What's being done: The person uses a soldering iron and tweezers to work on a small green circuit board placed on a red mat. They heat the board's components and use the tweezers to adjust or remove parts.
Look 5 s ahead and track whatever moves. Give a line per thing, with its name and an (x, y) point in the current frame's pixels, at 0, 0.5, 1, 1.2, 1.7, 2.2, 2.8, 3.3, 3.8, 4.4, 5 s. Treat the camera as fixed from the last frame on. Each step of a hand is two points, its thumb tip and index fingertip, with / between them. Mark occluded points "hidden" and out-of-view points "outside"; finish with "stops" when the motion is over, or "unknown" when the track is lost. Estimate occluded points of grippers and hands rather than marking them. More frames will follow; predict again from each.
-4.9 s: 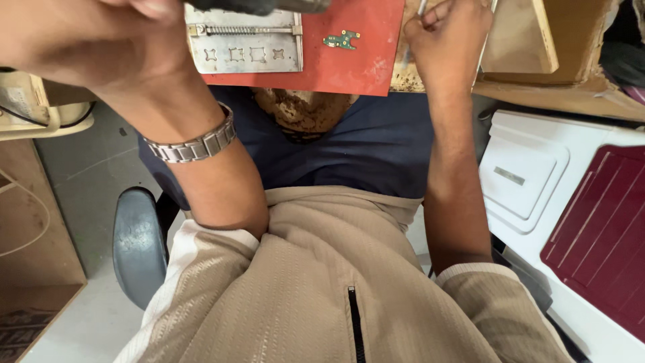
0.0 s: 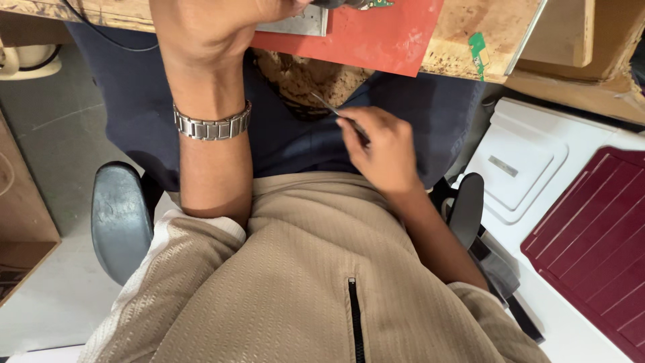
metal tweezers: (338, 114) (496, 54) (459, 34) (451, 35) (448, 37) (447, 41) (445, 38) (448, 42) (452, 41) (457, 34) (445, 45)
right hand: (341, 120)/(343, 111) (488, 56)/(500, 49) (465, 47)/(468, 40) (460, 52)/(463, 40) (445, 56)/(457, 37) (449, 57)/(457, 48) (447, 46)/(456, 39) (449, 58)/(457, 51) (450, 60)/(459, 48) (449, 37)/(463, 38) (438, 46)/(454, 60)

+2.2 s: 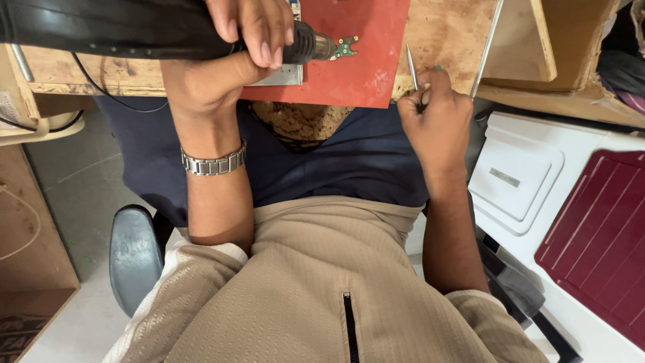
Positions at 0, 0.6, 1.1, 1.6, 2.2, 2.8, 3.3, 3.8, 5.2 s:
black hot air gun: (161, 26) (159, 27) (166, 26) (169, 29) (168, 28) (170, 33) (180, 38) (216, 44) (193, 27)
metal tweezers: (414, 77) (411, 75) (415, 77) (419, 76) (421, 71) (412, 81) (373, 101) (352, 98) (348, 112)
left hand: (275, 57)/(226, 37) (271, 57)/(222, 34) (273, 58)/(224, 36) (274, 60)/(225, 38) (274, 58)/(225, 33) (275, 58)/(224, 36) (278, 60)/(235, 39) (294, 74)/(267, 52) (295, 69)/(259, 41)
right hand: (418, 89)/(423, 82) (415, 81)/(420, 75) (419, 90)/(424, 85) (421, 91)/(425, 81) (414, 74)/(427, 73) (407, 82)/(422, 92) (373, 110)/(382, 107) (350, 107)/(358, 110) (346, 123)/(353, 115)

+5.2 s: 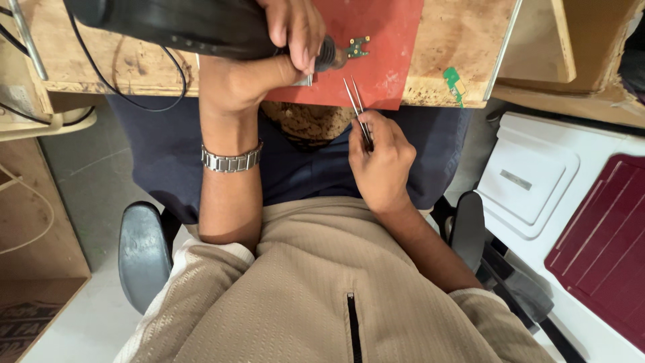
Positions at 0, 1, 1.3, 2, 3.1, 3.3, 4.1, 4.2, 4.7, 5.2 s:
black hot air gun: (207, 25) (164, 18) (168, 27) (177, 24) (172, 26) (175, 27) (182, 27) (183, 27) stops
metal tweezers: (359, 112) (351, 111) (361, 132) (383, 113) (412, 119) (415, 116) (440, 99) (445, 98) (430, 118) (427, 117)
left hand: (308, 69)/(273, 41) (293, 58)/(245, 29) (285, 61)/(233, 34) (296, 61)/(251, 37) (290, 62)/(248, 35) (291, 63)/(249, 36) (293, 60)/(247, 32) stops
right hand: (356, 123)/(364, 115) (364, 146)/(352, 114) (350, 147)/(360, 117) (376, 112)/(387, 101) (399, 111)/(408, 104) (407, 111)/(410, 100) (435, 96)/(435, 94) (438, 95)/(440, 93) (409, 108)/(432, 113) (403, 106)/(428, 119)

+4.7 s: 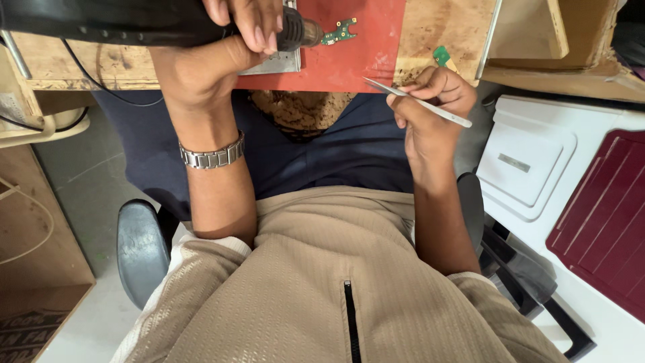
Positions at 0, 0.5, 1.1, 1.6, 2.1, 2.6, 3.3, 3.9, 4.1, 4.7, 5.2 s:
black hot air gun: (156, 19) (159, 22) (158, 25) (171, 26) (177, 29) (181, 28) (183, 26) (184, 27) (184, 28) (182, 27) (188, 25)
metal tweezers: (418, 102) (415, 101) (410, 103) (354, 117) (347, 111) (352, 108) (349, 98) stops
left hand: (269, 43)/(218, 18) (269, 45)/(221, 20) (269, 46)/(221, 22) (269, 47)/(228, 18) (274, 47)/(236, 22) (276, 50)/(239, 25) (282, 53)/(241, 25) (275, 52)/(239, 26) (276, 51)/(240, 25) (275, 51)/(239, 24) (279, 51)/(244, 25)
right hand: (397, 93)/(420, 96) (390, 91)/(416, 103) (384, 92)/(398, 89) (342, 103)/(351, 101) (339, 102)/(344, 98) (343, 98)/(349, 97) (340, 88)/(347, 83) (341, 87)/(348, 79) (341, 86)/(346, 81) stops

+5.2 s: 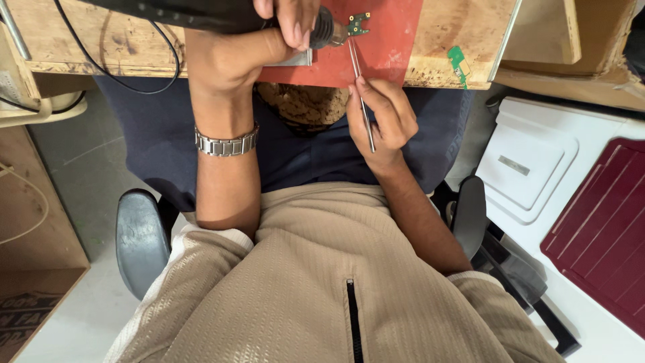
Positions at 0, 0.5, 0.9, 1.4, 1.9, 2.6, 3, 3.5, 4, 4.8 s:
black hot air gun: (204, 13) (208, 14) (191, 11) (193, 12) (212, 15) (211, 18) (206, 18) (206, 17) (208, 18) (200, 17)
left hand: (296, 45)/(262, 16) (303, 48)/(268, 19) (288, 43)/(250, 12) (290, 42)/(255, 7) (303, 43)/(276, 17) (301, 41)/(274, 20) (298, 39)/(268, 18) (295, 44)/(265, 18) (298, 38)/(270, 19) (297, 34)/(266, 14)

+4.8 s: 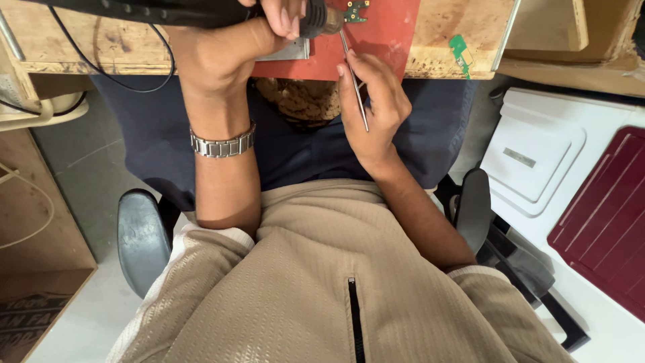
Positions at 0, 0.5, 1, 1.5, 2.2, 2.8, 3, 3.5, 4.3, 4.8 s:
black hot air gun: (186, 11) (192, 8) (197, 3) outside outside outside (187, 0) stops
metal tweezers: (354, 80) (363, 90) (369, 90) (369, 94) (368, 90) (371, 89) (368, 89) (366, 89) (363, 88) (370, 91)
left hand: (289, 26)/(255, 6) (291, 33)/(254, 2) (297, 38)/(259, 1) (287, 36)/(240, 0) (288, 32)/outside (288, 36)/outside (291, 34)/(249, 2) (298, 33)/(256, 4) (298, 35)/(258, 6) (292, 36)/(256, 4)
right hand: (343, 68)/(353, 58) (355, 79)/(365, 71) (362, 81)/(372, 74) (361, 84)/(372, 73) (361, 80)/(371, 72) (363, 78)/(371, 72) (362, 78)/(370, 72) (359, 78)/(367, 73) (356, 80)/(365, 72) (363, 80)/(372, 77)

